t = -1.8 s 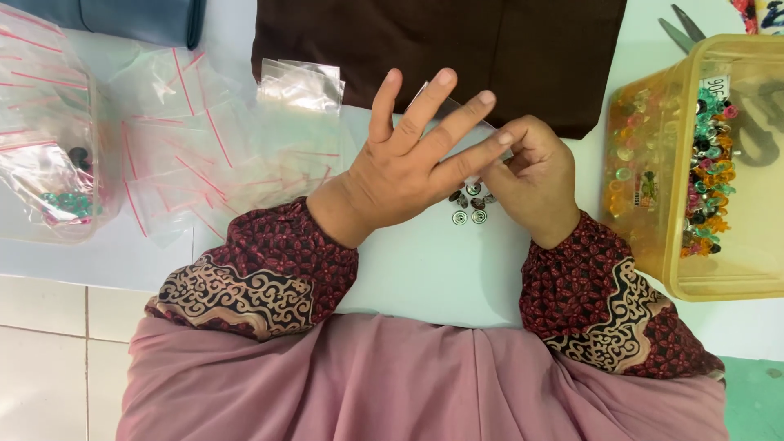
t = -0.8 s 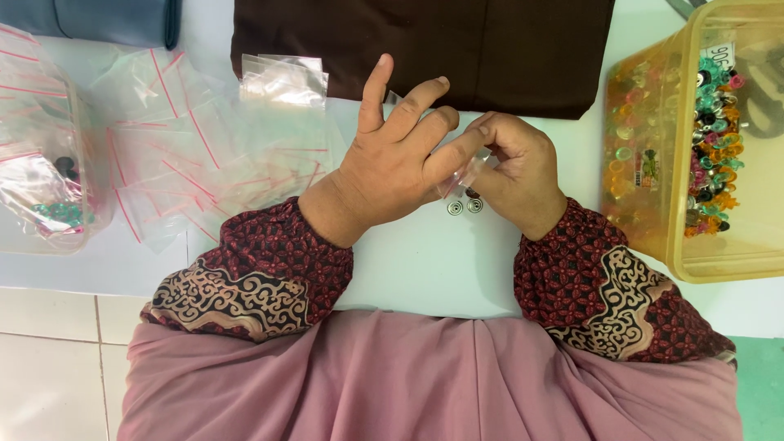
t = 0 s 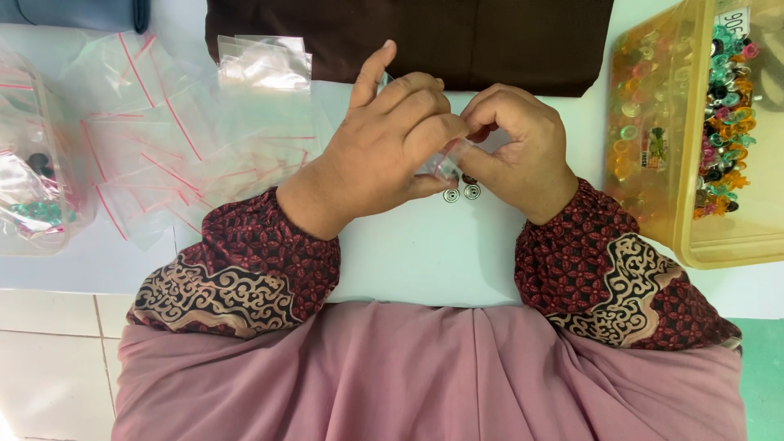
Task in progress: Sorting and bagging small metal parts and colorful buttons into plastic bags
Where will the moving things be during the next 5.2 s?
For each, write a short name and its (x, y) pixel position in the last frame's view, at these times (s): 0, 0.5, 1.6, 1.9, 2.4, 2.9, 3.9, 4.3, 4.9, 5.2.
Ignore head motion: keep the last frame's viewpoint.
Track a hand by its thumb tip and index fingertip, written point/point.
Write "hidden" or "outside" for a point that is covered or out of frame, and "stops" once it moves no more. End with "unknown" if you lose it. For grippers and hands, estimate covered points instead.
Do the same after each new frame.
small clear zip bag: (443, 159) (397, 94) (416, 120) (420, 124) (411, 116) (346, 74) (313, 52) (343, 80) (435, 164) (349, 88)
left hand: (467, 165)/(461, 123) (441, 143)/(411, 60) (457, 174)/(437, 87) (457, 180)/(440, 90) (449, 165)/(433, 83) (316, 68)/(364, 14) (267, 20)/outside (307, 76)/(366, 22) (455, 213)/(463, 137) (338, 105)/(375, 37)
right hand: (448, 140)/(470, 133) (484, 178)/(481, 163) (460, 193)/(472, 181) (474, 172)/(484, 172) (492, 156)/(497, 141) (462, 171)/(461, 167) (465, 203)/(470, 181) (473, 199)/(483, 201) (471, 175)/(479, 153) (451, 190)/(451, 167)

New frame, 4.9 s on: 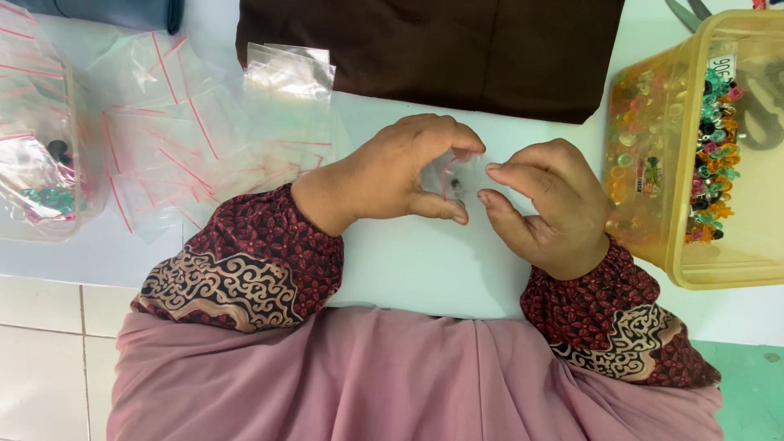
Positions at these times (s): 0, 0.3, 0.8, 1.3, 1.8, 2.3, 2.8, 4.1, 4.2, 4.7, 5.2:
small clear zip bag: (451, 176) (389, 99) (369, 82) (455, 170) (398, 112) (428, 136) (381, 77) (460, 198) (450, 184) (423, 165) (487, 111)
small metal rivet: (461, 194) (461, 194) (462, 191) (484, 194) hidden hidden hidden hidden hidden hidden hidden
small metal rivet: (452, 188) (452, 188) (452, 188) (452, 188) (452, 188) (474, 188) hidden hidden hidden hidden hidden
left hand: (466, 224)/(478, 153) (381, 113)/(415, 56) (329, 63)/(383, 27) (469, 209)/(473, 142) (406, 138)/(423, 73) (453, 182)/(454, 115) (417, 102)/(398, 56) (470, 227)/(478, 176) (466, 216)/(473, 162) (420, 127)/(458, 135) (469, 174)/(469, 140)
right hand: (486, 188)/(495, 168) (462, 202)/(464, 181) (463, 200)/(463, 182) (487, 205)/(488, 197) (461, 190)/(448, 176) (479, 187)/(473, 186) (475, 192)/(478, 187) (465, 211)/(466, 209) (478, 208)/(477, 206) (440, 219)/(438, 181) (484, 163)/(488, 148)

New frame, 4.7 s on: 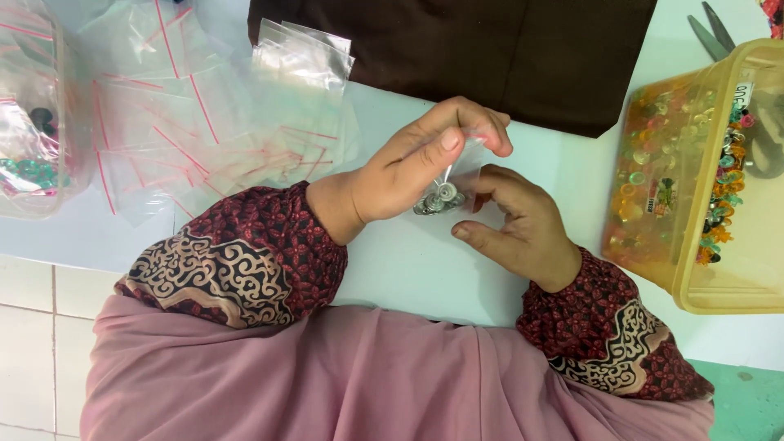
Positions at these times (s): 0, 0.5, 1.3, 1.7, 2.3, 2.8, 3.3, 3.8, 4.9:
small clear zip bag: (453, 174) (512, 120) (499, 164) (495, 170) (523, 157) (477, 181) (160, 130) (166, 158) (33, 150)
left hand: (457, 135)/(491, 145) (490, 183)/(493, 148) (492, 152)/(499, 140) (493, 148)/(494, 160) (466, 170)/(466, 181) (396, 227)/(410, 202) outside (15, 225)/(34, 197) outside
right hand: (456, 228)/(456, 188) (505, 172)/(510, 157) (509, 158)/(507, 158) (519, 161)/(519, 156) (527, 166)/(539, 173) (491, 194)/(518, 182) (49, 184)/(68, 161) (70, 207)/(51, 194) outside

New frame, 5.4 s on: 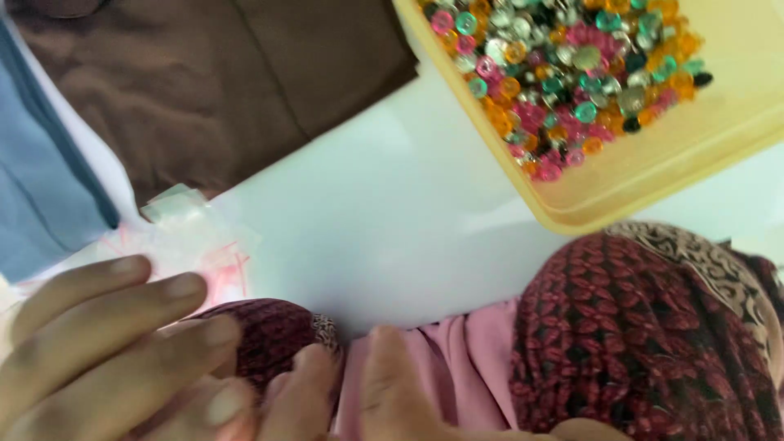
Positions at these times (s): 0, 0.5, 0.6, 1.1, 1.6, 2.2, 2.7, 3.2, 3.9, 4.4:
white numbered paper label: outside outside outside outside outside outside (562, 142) stops
left hand: (238, 396)/(232, 393) (357, 402)/(352, 391) outside (514, 304)/(537, 253) (498, 258)/(499, 233) (460, 220)/(474, 164) (460, 223)/(478, 162) (457, 223)/(477, 167) (463, 222)/(478, 165) (468, 195)/(480, 150)

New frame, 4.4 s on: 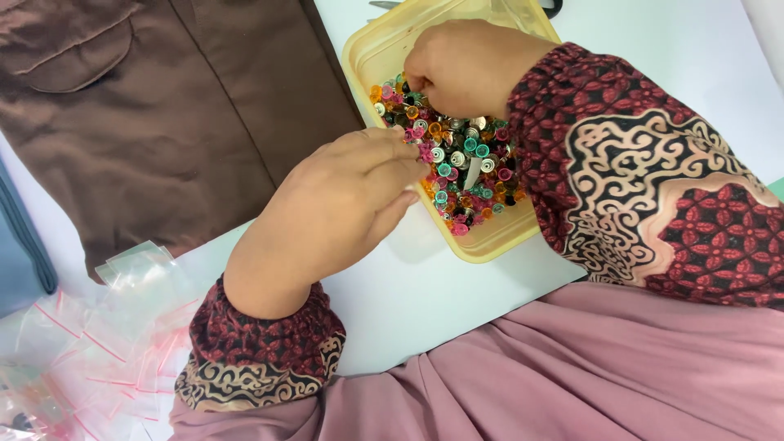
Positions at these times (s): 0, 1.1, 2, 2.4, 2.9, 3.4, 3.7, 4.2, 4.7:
orange plastic button: hidden (402, 139) (405, 140) (361, 302) (313, 274) (329, 260) stops
orange plastic button: hidden hidden (414, 115) (402, 265) (331, 266) (339, 258) stops
left hand: (419, 194)/(425, 166) (402, 133)/(402, 128) (409, 141)/(404, 127) (362, 305)/(358, 292) (315, 275)/(306, 267) (312, 276)/(305, 260) (320, 206)/(371, 209) (420, 69)/(447, 47) (419, 82)/(441, 35)
right hand: (433, 87)/(425, 95) (439, 140)/(434, 136) (424, 123)/(420, 111) (397, 274)/(397, 278) (326, 270)/(330, 269) (328, 309)/(322, 303) (433, 132)/(434, 128) (447, 119)/(453, 116) (445, 61)/(443, 45)

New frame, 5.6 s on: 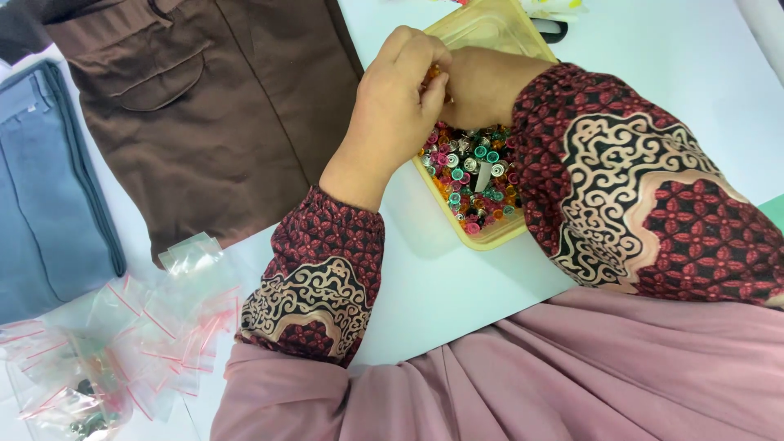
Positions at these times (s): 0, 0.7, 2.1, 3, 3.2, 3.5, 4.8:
orange plastic button: (434, 74) (401, 149) (335, 242) hidden hidden hidden hidden
left hand: (433, 81)/(444, 67) (416, 140)/(408, 149) (334, 234)/(330, 224) (416, 103)/(434, 94) (416, 97)/(441, 86) (424, 95)/(433, 72) (421, 87)/(429, 74)
right hand: (461, 83)/(458, 82) (447, 86)/(446, 86) (445, 179)/(427, 184) (428, 76)/(437, 78) (441, 74)/(452, 75) (439, 82)/(442, 84) (467, 101)/(471, 105)

